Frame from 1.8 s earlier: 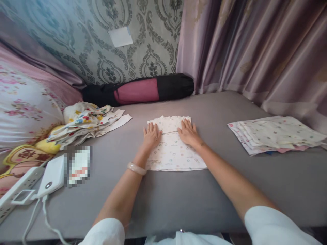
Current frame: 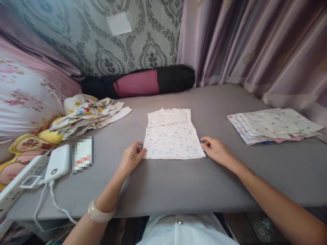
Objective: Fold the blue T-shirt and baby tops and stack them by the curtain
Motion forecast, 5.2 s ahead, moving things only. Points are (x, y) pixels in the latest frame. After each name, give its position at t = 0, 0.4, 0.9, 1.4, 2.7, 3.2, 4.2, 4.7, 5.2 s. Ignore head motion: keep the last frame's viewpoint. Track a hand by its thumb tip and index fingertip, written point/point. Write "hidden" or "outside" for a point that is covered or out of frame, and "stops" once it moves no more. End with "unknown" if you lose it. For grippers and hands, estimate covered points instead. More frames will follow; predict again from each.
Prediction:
white patterned baby top: (172, 135) (171, 135) (171, 133) (170, 123) (171, 119) stops
left hand: (145, 149)/(144, 146) (147, 151)/(145, 146) (145, 146)/(145, 145) (141, 128)/(141, 127) (150, 111)/(151, 111) (151, 111)/(149, 111) (167, 119)/(169, 111) stops
right hand: (202, 144)/(199, 141) (199, 149)/(198, 145) (202, 142)/(200, 142) (204, 126)/(201, 123) (191, 109)/(187, 108) (191, 109)/(189, 107) (169, 117)/(168, 111) stops

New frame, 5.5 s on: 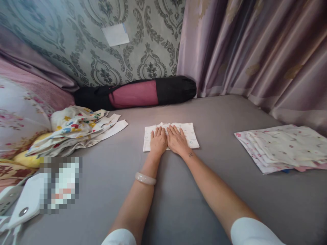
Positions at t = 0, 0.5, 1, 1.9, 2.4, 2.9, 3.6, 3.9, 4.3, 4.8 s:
left hand: (166, 136)/(166, 129) (165, 134)/(160, 128) (163, 133)/(157, 128) (159, 133)/(152, 128) (156, 133)/(149, 129) (153, 134)/(146, 129) (157, 134)/(151, 129) (159, 133)/(152, 128) (163, 135)/(157, 129) (168, 136)/(165, 130)

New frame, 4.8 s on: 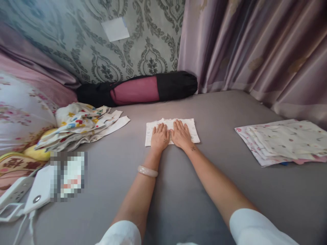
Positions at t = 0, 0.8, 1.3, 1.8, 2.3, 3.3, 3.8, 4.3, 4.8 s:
left hand: (169, 131)/(167, 125) (150, 135)/(150, 132) (148, 135)/(148, 133) (145, 135)/(146, 132) (144, 133)/(145, 130) (157, 138)/(156, 130) unknown
right hand: (172, 130)/(174, 122) (165, 129)/(168, 121) (157, 129)/(161, 122) (151, 129)/(154, 122) (148, 131)/(150, 123) (165, 128)/(168, 121) (171, 127)/(175, 120) (177, 126)/(182, 119) (186, 123)/(186, 125)

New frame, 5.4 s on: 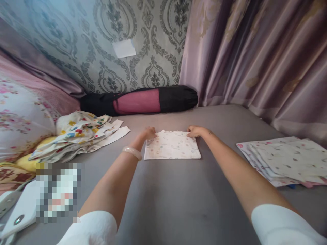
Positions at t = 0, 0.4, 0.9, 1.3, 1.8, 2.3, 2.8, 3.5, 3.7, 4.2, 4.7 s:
white patterned baby top: (172, 145) (172, 145) (172, 142) (175, 132) (175, 156) (175, 161) (175, 163) (173, 161) stops
left hand: (155, 136)/(155, 134) (154, 136)/(155, 135) (152, 131)/(153, 130) (147, 130)/(152, 125) (147, 160)/(155, 155) (148, 168)/(156, 164) (146, 173)/(155, 168) (171, 154)/(170, 145) (171, 153)/(170, 145) (172, 152)/(171, 144) (170, 152)/(168, 144)
right hand: (189, 136)/(187, 134) (188, 136)/(187, 132) (192, 130)/(188, 128) (198, 128)/(193, 125) (203, 158)/(196, 156) (203, 168)/(193, 164) (205, 172)/(196, 169) (174, 155)/(172, 145) (173, 155)/(171, 146) unknown

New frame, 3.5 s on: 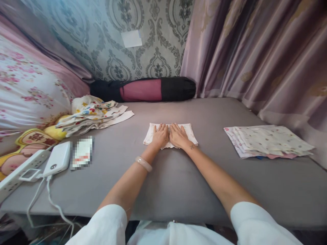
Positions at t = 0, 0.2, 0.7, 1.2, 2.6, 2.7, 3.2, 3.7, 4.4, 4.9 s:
left hand: (168, 132)/(168, 126) (168, 132)/(169, 127) (169, 131)/(169, 126) (168, 131)/(166, 126) (156, 131)/(153, 126) (154, 132)/(153, 127) (151, 133)/(153, 129) (149, 133)/(151, 129) (147, 133)/(150, 129) (144, 131)/(147, 128)

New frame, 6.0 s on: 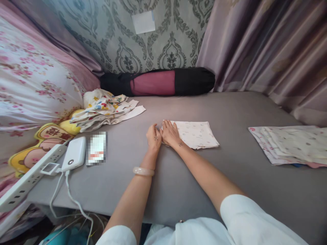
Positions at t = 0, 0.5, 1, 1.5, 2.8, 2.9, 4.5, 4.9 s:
left hand: (155, 128)/(158, 124) (155, 127)/(157, 124) (167, 133)/(171, 128) (172, 133)/(171, 129) unknown
right hand: (161, 129)/(162, 122) (161, 134)/(161, 126) (172, 130)/(174, 123) (180, 129)/(182, 123) (193, 131)/(196, 125) (193, 131)/(196, 125) (205, 131)/(205, 134) (207, 136)/(207, 135)

